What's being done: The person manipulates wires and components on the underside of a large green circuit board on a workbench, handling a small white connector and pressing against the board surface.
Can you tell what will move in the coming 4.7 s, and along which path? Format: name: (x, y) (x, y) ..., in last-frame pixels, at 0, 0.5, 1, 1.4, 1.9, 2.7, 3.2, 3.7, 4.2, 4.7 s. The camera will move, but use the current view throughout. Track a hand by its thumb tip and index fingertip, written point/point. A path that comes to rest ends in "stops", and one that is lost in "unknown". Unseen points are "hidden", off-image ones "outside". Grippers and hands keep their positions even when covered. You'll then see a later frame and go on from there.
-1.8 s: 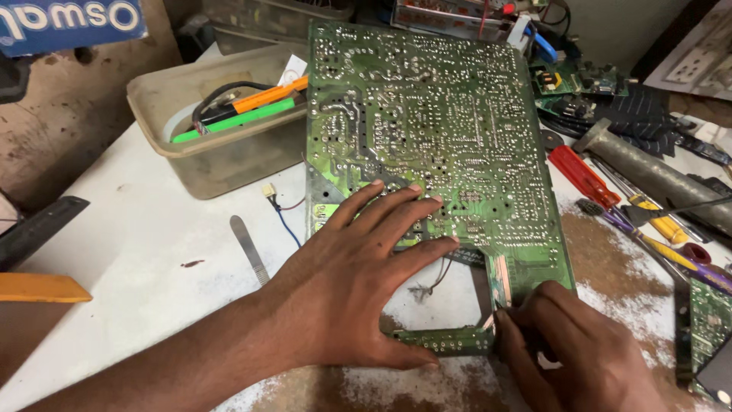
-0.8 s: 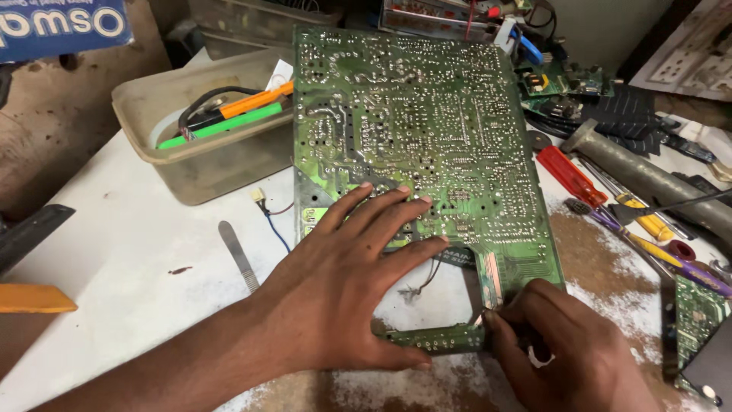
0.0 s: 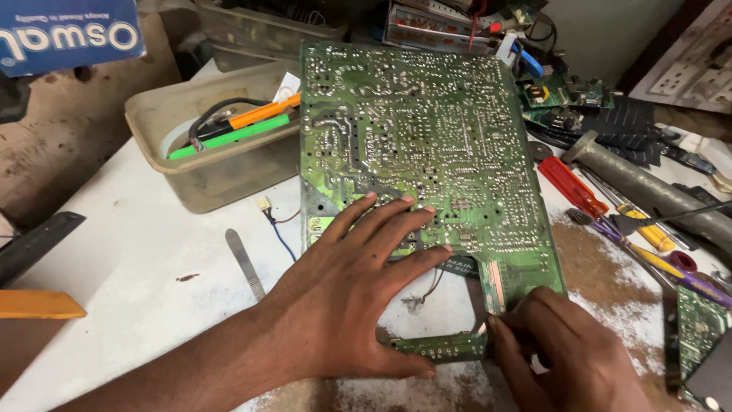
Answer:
large green circuit board: (423, 192) (423, 192) (423, 197) (426, 196) (428, 198) (426, 197) (435, 198) stops
purple and yellow toothbrush: (646, 256) (646, 256) (646, 256) (667, 250) (653, 269) (611, 329) (598, 323) (632, 309) (616, 280) (704, 237)
small metal scraper blade: (488, 319) (554, 290) (611, 265) stops
left hand: (426, 375)/(438, 251) (421, 375)/(438, 248) (425, 373)/(438, 246) (428, 375)/(441, 247) (428, 375)/(444, 248) (425, 374)/(441, 248) (436, 371)/(453, 246) (425, 373)/(445, 251) stops
right hand: (493, 330)/(506, 332) (576, 278)/(575, 261) (638, 251)/(645, 229) (642, 270)/(665, 265) (621, 286)/(622, 283) (587, 330)/(593, 343) (581, 329)/(564, 330) (589, 308)/(578, 325) (606, 290)/(591, 309) (674, 246)/(699, 238)

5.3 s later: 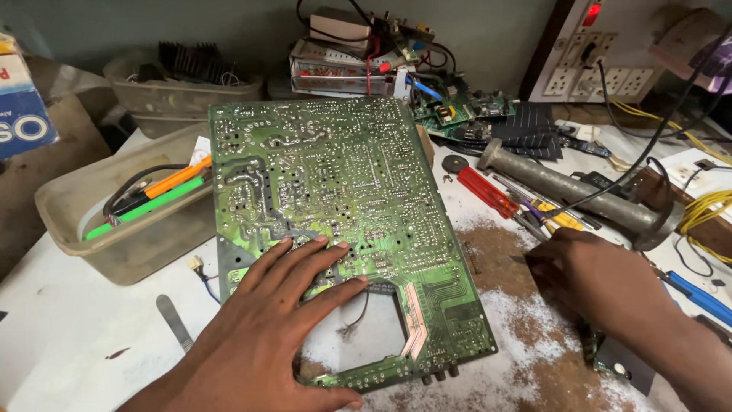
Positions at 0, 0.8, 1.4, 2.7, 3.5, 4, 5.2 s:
large green circuit board: (339, 237) (339, 235) (339, 238) (336, 243) (328, 243) stops
small metal scraper blade: (528, 255) (529, 246) (480, 256) (489, 251) (440, 303) (408, 306) (406, 296)
left hand: (351, 404)/(359, 281) (357, 407)/(358, 284) (356, 409)/(356, 283) outside/(357, 287) outside/(354, 292) outside/(351, 297) (343, 411)/(346, 286)
right hand: (544, 285)/(534, 261) (535, 254)/(539, 250) (494, 269)/(496, 257) (496, 257)/(498, 253) (454, 310)/(454, 296) (420, 314)/(417, 302) (423, 301)/(412, 289)

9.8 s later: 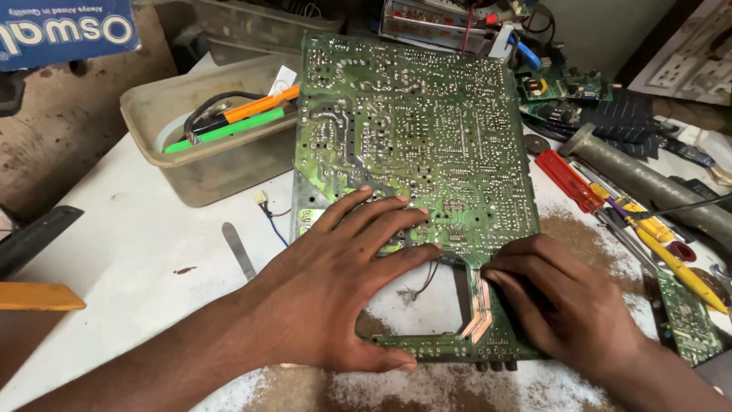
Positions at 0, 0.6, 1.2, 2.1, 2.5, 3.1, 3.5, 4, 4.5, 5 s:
small metal scraper blade: (480, 271) (480, 273) (487, 282) (483, 288) (483, 288) (483, 276) (480, 280) (484, 265) (476, 277) (505, 261)
left hand: (406, 370)/(427, 249) (408, 372)/(428, 248) (410, 371)/(430, 251) (411, 370)/(429, 249) (411, 370)/(430, 251) (409, 371)/(430, 249) (410, 374)/(429, 251) (410, 372)/(431, 250) (408, 364)/(430, 247) (383, 325)/(428, 252)
right hand: (502, 283)/(499, 266) (500, 280)/(494, 267) (507, 292)/(498, 277) (510, 307)/(502, 292) (512, 307)/(503, 291) (505, 295)/(504, 278) (497, 295)/(495, 280) (501, 276)/(506, 268) (489, 290)/(492, 280) (513, 268)/(513, 263)

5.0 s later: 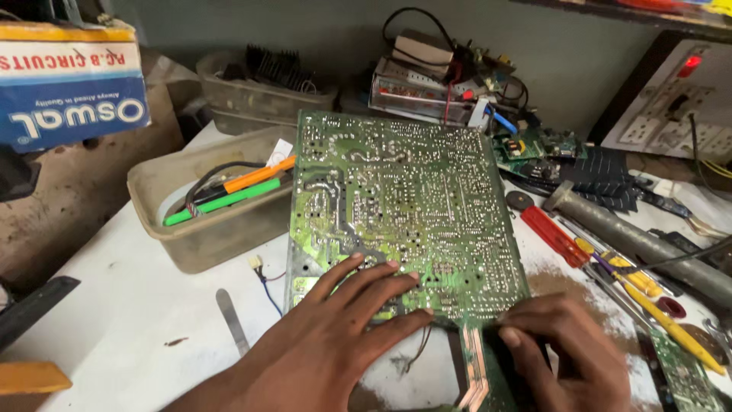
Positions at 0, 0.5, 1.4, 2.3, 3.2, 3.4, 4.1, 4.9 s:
small metal scraper blade: (498, 325) (494, 326) hidden (457, 346) (462, 346) (466, 350) (467, 353) (463, 358)
left hand: (378, 398)/(421, 319) (387, 411)/(425, 314) (475, 353)/(456, 355) (454, 354)/(440, 347) (441, 365)/(447, 353) (434, 385)/(451, 355) (425, 400)/(448, 365) (447, 380)/(447, 368)
right hand: (506, 332)/(506, 328) (507, 330)/(508, 322) (461, 371)/(501, 366) (498, 317)/(513, 292) (508, 302)/(513, 276) (507, 302)/(513, 278) stops

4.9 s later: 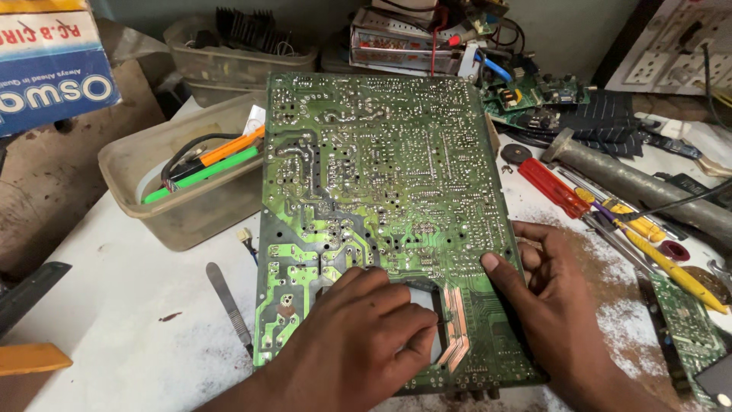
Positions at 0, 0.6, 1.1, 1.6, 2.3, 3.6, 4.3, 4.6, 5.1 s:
small metal scraper blade: (440, 319) (447, 315) (447, 316) (455, 327) (449, 315) (445, 306) (447, 321) hidden hidden
left hand: (425, 341)/(423, 330) (412, 338)/(434, 317) (428, 334)/(424, 321) (419, 343)/(437, 332) (428, 322)/(432, 319) (435, 317)/(424, 318) (434, 337)/(426, 328) (415, 354)/(437, 343) (418, 361)/(434, 349)

